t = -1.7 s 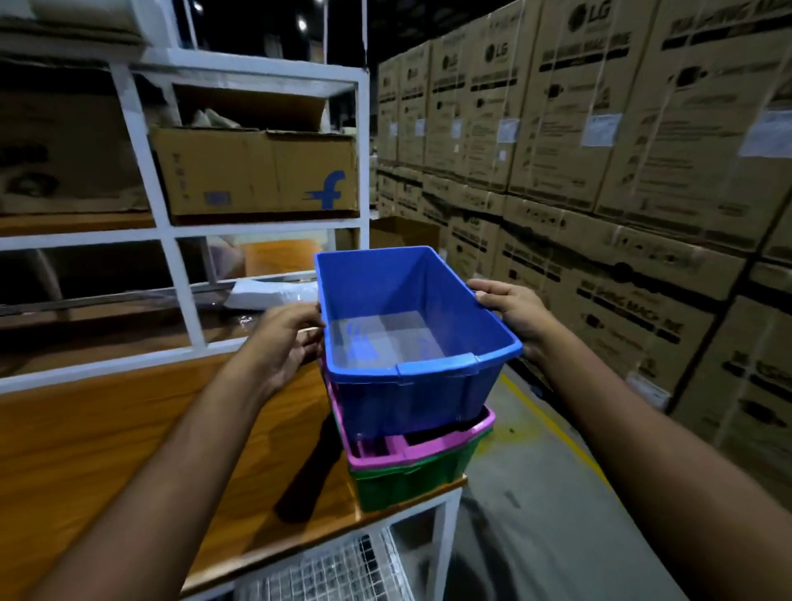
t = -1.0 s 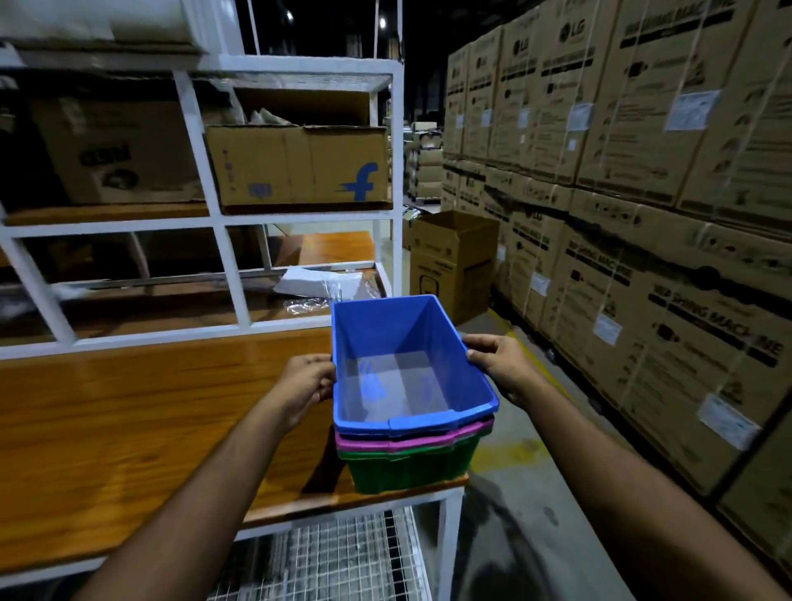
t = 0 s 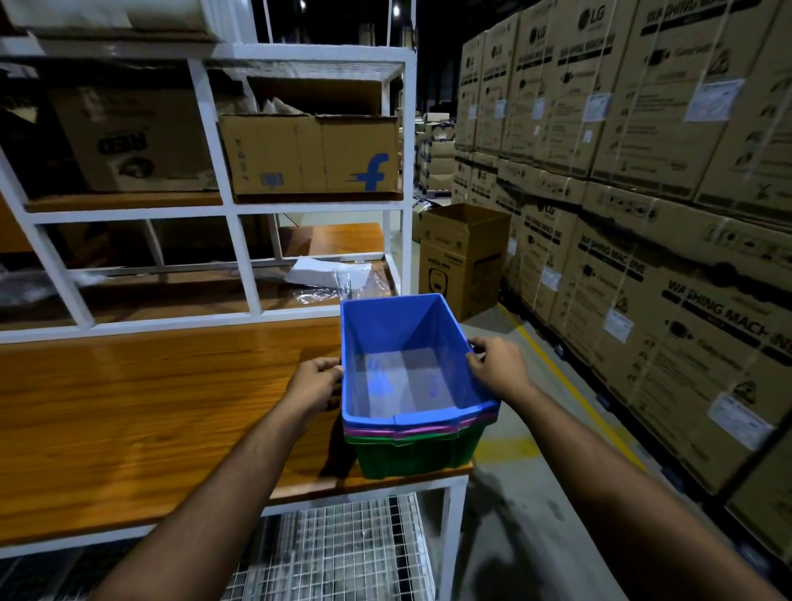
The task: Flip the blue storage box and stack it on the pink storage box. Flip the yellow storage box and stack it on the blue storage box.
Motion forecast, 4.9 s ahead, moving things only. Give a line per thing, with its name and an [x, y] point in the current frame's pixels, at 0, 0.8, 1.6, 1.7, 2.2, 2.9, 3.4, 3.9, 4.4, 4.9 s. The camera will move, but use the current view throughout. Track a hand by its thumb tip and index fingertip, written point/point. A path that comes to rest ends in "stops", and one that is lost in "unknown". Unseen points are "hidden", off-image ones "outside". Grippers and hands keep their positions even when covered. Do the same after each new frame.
left hand: [341, 365]/[348, 361] outside outside outside outside outside outside outside outside outside
right hand: [470, 351]/[467, 338] [69, 431]/[89, 384] outside outside outside outside outside outside outside outside

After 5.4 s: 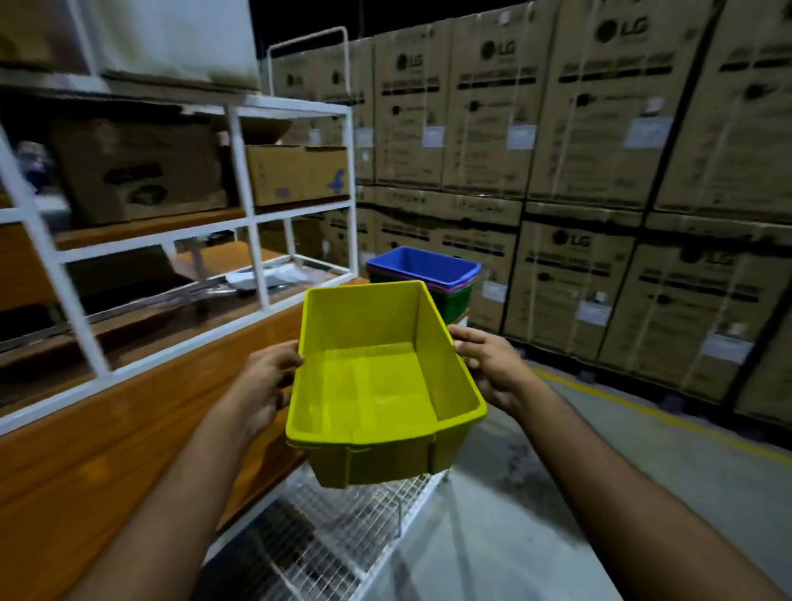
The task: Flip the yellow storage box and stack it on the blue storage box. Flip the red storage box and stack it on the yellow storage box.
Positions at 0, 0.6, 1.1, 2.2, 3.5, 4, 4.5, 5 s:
yellow plastic storage box: [377, 374] [465, 266] [464, 234] [431, 261] [414, 255] stops
left hand: [303, 362]/[314, 345] [414, 244]/[422, 235] [431, 217]/[439, 211] [422, 263]/[411, 258] [345, 374]/[315, 367] [141, 589]/outside outside outside
right hand: [452, 350]/[440, 335] [518, 246]/[510, 240] [498, 209]/[490, 206] [463, 248]/[451, 244] [369, 314]/[350, 301] [194, 471]/[155, 451] outside outside

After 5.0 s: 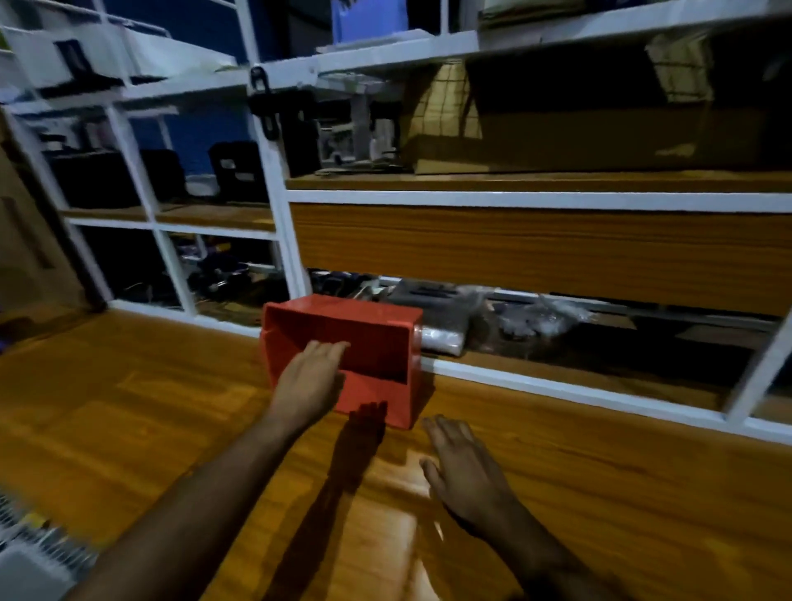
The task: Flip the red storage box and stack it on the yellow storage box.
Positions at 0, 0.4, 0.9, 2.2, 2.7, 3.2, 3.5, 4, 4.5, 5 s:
red plastic storage box: [344, 358] [337, 351] [373, 371] outside hidden hidden hidden hidden hidden hidden
left hand: [337, 378]/[345, 346] [329, 335]/[337, 323] [332, 305]/[330, 305] outside unknown
right hand: [422, 456]/[424, 412] [378, 435]/[393, 409] [410, 413]/[409, 406] outside unknown

